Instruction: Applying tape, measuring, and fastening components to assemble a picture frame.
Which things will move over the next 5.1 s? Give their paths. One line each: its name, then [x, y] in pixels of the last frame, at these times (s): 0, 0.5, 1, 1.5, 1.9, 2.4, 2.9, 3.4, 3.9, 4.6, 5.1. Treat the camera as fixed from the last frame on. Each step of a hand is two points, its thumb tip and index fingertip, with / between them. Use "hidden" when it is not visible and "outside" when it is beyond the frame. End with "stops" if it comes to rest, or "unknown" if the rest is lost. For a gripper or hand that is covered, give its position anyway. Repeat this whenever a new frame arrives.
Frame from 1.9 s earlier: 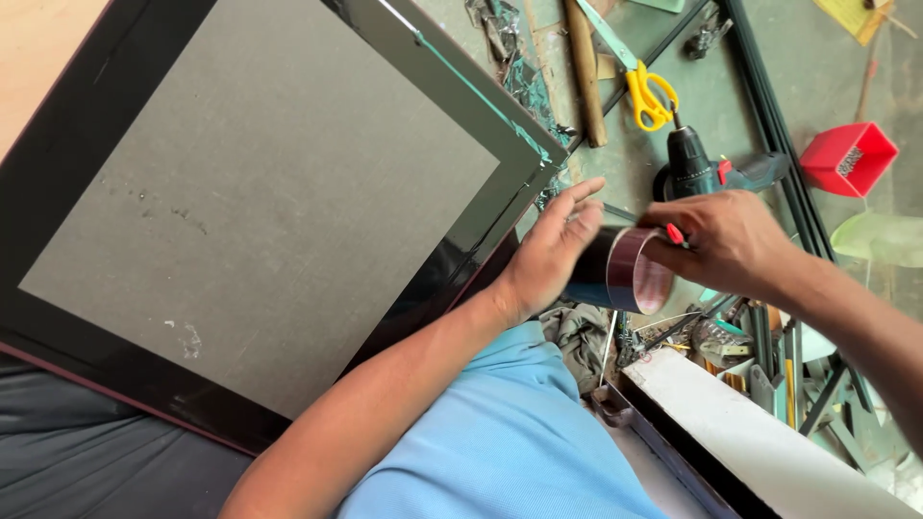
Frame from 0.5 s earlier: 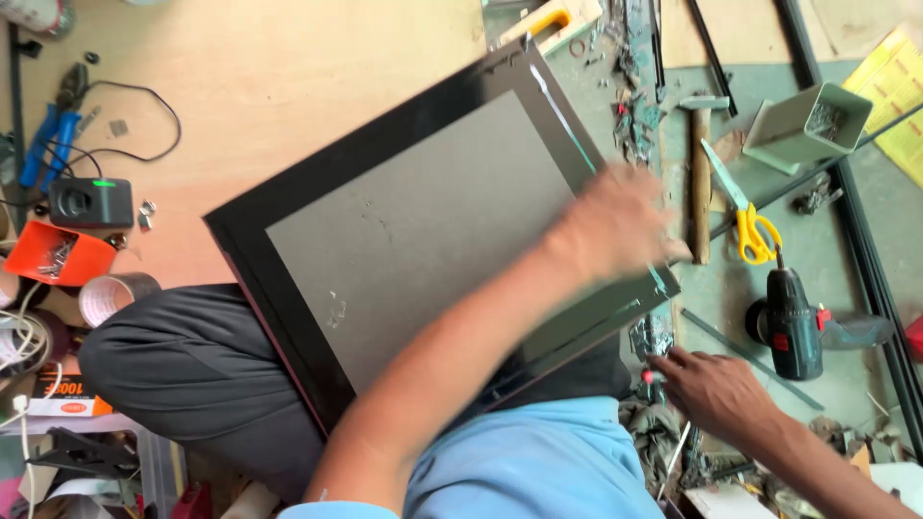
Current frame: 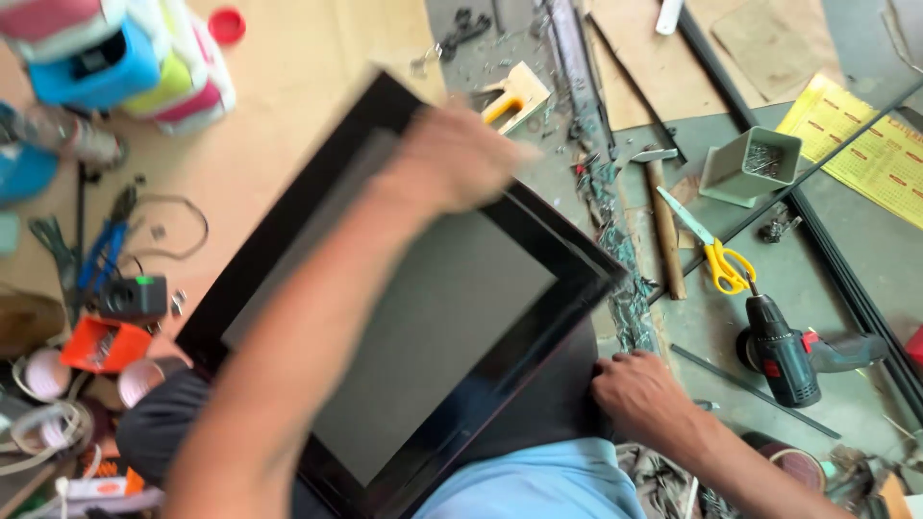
picture frame with portrait and black-taped back: [404, 303] [56, 310] [402, 210] [418, 327] [426, 300] [452, 285] [434, 279] [487, 278] [441, 285] [452, 279] [418, 296]
blue plastic drawer: [95, 66] hidden hidden hidden [35, 31] [12, 39] stops
lime green drawer of black parts: [162, 87] [162, 87] [162, 87] [162, 87] [162, 87] [110, 98] [95, 111] [112, 110] stops
left hand: [522, 153]/[497, 155] [4, 146]/outside outside [104, 299]/[104, 311] [85, 78]/[115, 86] [83, 104]/[105, 111] [93, 153]/[103, 175] [126, 124]/[124, 114] [83, 114]/[63, 96] [105, 123]/[112, 122] [95, 112]/[81, 92]
right hand: [613, 399]/[614, 398] [545, 309]/[554, 274] [612, 244]/[605, 209] [496, 231]/[533, 193] [422, 303]/[410, 249] [477, 283]/[461, 265] [453, 293]/[441, 257] [513, 278]/[499, 268] [469, 283]/[452, 263] [476, 289]/[461, 265] [415, 312]/[411, 250]

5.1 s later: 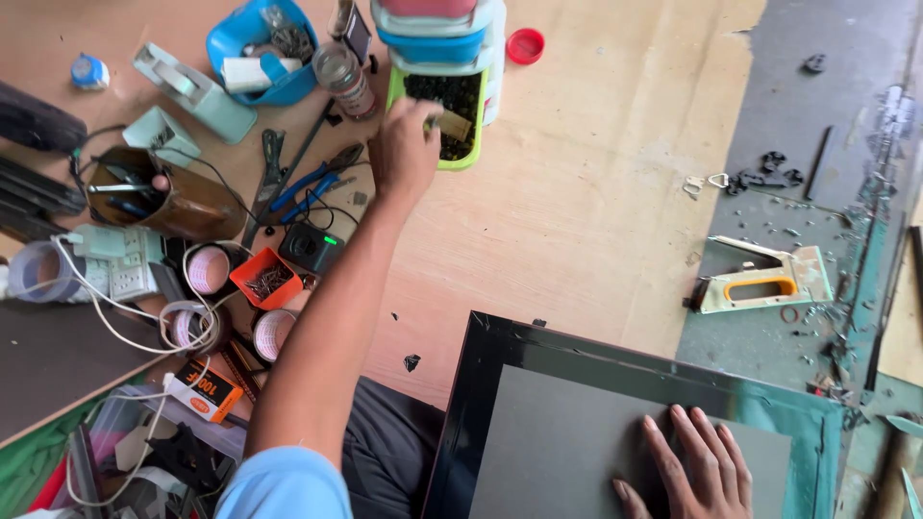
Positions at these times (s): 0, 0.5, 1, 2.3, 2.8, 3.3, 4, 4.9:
picture frame with portrait and black-taped back: [627, 461] outside [601, 508] [638, 496] outside outside [653, 516] [625, 517]
small round black bumper foot: [431, 123] [629, 346] [724, 438] [714, 433] [714, 433] [714, 433] [714, 433] [747, 446]
left hand: [438, 132]/[442, 114] [642, 370]/[663, 356] [765, 478]/[811, 465] [783, 486]/[820, 434] [761, 505]/[788, 447] [779, 502]/[811, 452] [788, 509]/[820, 456] [791, 482]/[805, 465]
right hand: [619, 477]/[654, 421] outside/[819, 493] outside/[820, 508] outside unknown

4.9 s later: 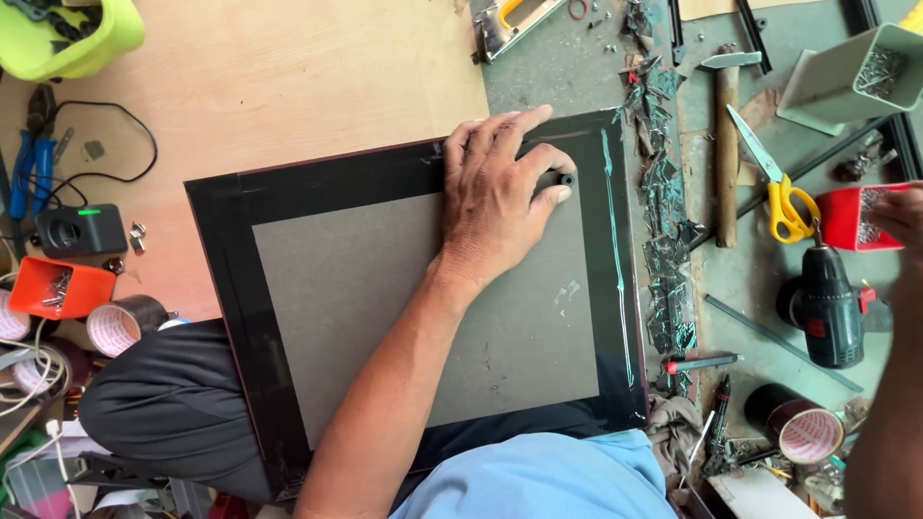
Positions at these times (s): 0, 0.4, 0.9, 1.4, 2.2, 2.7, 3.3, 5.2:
picture frame with portrait and black-taped back: [425, 310] [411, 303] [415, 303] [419, 305] [403, 270] [403, 277] [403, 279] [420, 267]
small round black bumper foot: [564, 180] [566, 173] [572, 177] [570, 181] [545, 173] [547, 179] [552, 173] hidden
red plastic box of screws: [862, 218] [851, 194] stops
cordless drill: [832, 308] [832, 308] [832, 308] [832, 308] [832, 308] [831, 291] [871, 269] hidden
left hand: [565, 194]/[564, 170] [559, 185]/[554, 157] [559, 183]/[554, 151] [566, 185]/[561, 151] [559, 180]/[555, 161] [562, 180]/[558, 161] [559, 178]/[550, 160] [541, 123]/[553, 112]
right hand: [897, 212]/[886, 214] [630, 163]/[624, 160] [573, 166]/[572, 166] [571, 164]/[585, 173] [829, 328]/[835, 324] [873, 306]/[865, 251] [849, 310]/[860, 287] unknown

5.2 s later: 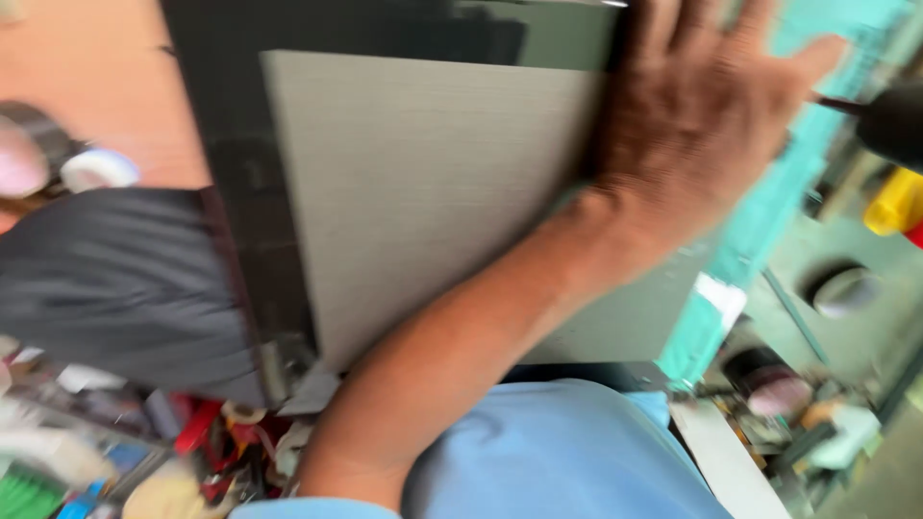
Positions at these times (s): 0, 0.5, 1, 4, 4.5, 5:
picture frame with portrait and black-taped back: [490, 209] [479, 206] [473, 214] [543, 218] [492, 220] [520, 243]
small round black bumper foot: hidden hidden [763, 94] outside stops
small round black bumper foot: hidden hidden hidden hidden outside [749, 250]
left hand: [775, 62]/[806, 51] [753, 63]/[781, 67] [755, 91]/[769, 72] outside outside [733, 276]/[788, 238]

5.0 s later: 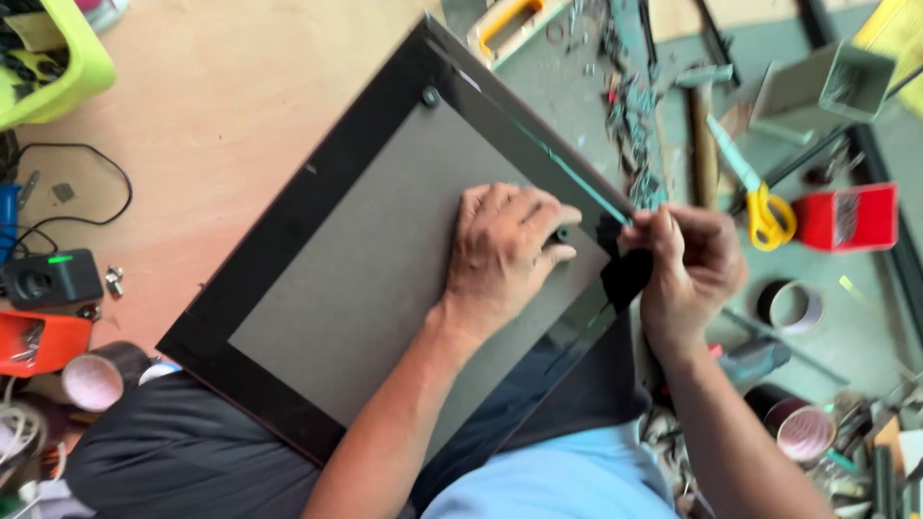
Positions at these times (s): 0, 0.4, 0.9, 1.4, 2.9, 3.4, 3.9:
picture frame with portrait and black-taped back: [411, 281] [436, 274] [421, 266] [417, 265] [411, 258] [412, 257] [400, 255]
small round black bumper foot: [562, 235] [574, 227] [609, 239] stops
cordless drill: [750, 363] [750, 363] [750, 363] [750, 363] [750, 363] [670, 363] [871, 297]
left hand: [569, 256]/[573, 218] [577, 240]/[581, 215] [602, 253]/[611, 226] [604, 253]/[608, 232] [606, 252]/[604, 239] [607, 246]/[602, 237] [594, 240]/[599, 237]
right hand: [671, 217]/[672, 216] [700, 219]/[701, 219] [674, 240]/[672, 234] [625, 244]/[622, 239] [687, 248]/[682, 249] [725, 378]/[702, 321] [834, 342]/[830, 330]

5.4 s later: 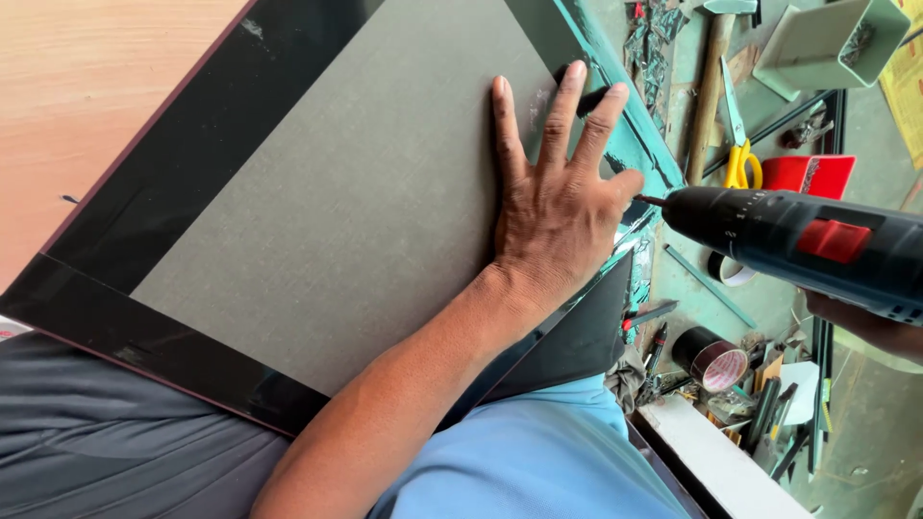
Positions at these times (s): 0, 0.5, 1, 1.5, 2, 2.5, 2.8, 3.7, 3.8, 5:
picture frame with portrait and black-taped back: [368, 195] [368, 192] [368, 185] [387, 214] [492, 259] outside outside [403, 292] [395, 296] [483, 165]
cordless drill: hidden hidden [818, 243] [693, 351] [647, 369] [647, 421] [647, 421] [647, 421] [647, 421] hidden
left hand: [609, 180]/[611, 201] [616, 181]/[613, 198] [619, 176]/[619, 194] [638, 226]/[699, 106] [713, 239]/outside outside outside [242, 290]/[68, 226] [310, 246]/[173, 157] [321, 175]/[293, 145]

